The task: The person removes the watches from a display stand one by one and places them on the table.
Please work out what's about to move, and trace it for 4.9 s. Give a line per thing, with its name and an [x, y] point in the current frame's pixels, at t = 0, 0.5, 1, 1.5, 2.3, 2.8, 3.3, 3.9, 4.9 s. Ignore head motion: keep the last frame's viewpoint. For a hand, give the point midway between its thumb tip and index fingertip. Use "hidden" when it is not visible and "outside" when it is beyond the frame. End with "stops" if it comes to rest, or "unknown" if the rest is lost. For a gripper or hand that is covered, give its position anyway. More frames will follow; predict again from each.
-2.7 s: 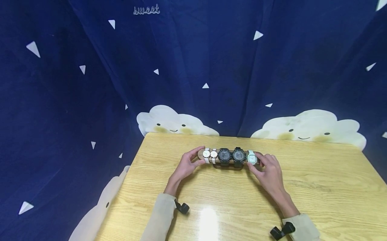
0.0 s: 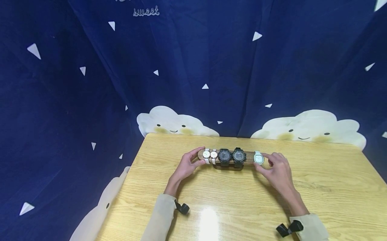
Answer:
mint green digital watch: [259, 159] [260, 158] [263, 158] [265, 157] [269, 157] [273, 158] [274, 158] [276, 159] [278, 160]
right hand: [260, 159] [261, 159] [264, 158] [266, 158] [270, 157] [274, 157] [276, 158] [277, 159] [280, 161]

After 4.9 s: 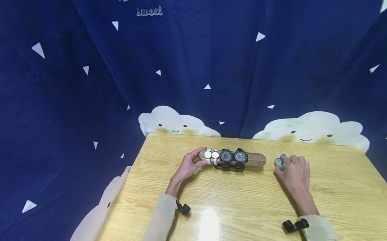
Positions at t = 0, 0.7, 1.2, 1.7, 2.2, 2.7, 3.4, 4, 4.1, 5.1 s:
mint green digital watch: [280, 161] [281, 161] [282, 161] [282, 161] [283, 160] [284, 161] [288, 162] stops
right hand: [282, 162] [283, 163] [283, 163] [283, 162] [284, 163] [284, 162] [279, 157] [267, 157] [266, 157] [248, 161]

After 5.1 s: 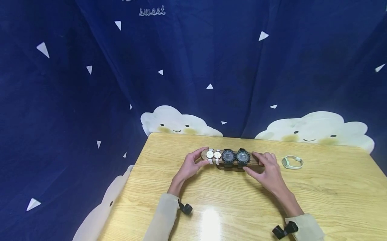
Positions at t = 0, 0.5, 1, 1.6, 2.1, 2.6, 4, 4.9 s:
black digital sports watch: [243, 157] [243, 157] [243, 157] [244, 157] [246, 158] [247, 158] [253, 158] [260, 159]
right hand: [250, 161] [246, 159] [243, 158] [245, 158] [247, 159] [249, 159] [255, 160] [261, 162]

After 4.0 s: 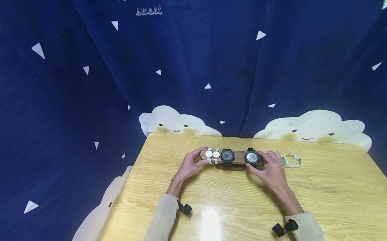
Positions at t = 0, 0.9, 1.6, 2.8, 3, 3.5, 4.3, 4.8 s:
black digital sports watch: [252, 157] [258, 158] [264, 157] [272, 155] [275, 155] [282, 154] [305, 154] [313, 158]
right hand: [254, 159] [260, 161] [265, 161] [274, 158] [276, 158] [284, 156] [307, 156] [314, 159]

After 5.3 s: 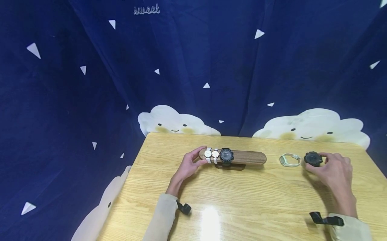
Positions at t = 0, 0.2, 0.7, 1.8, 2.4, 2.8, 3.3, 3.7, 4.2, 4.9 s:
right hand: [314, 160] [314, 161] [313, 163] [311, 162] [281, 157] [272, 158] [263, 159] [258, 157] stops

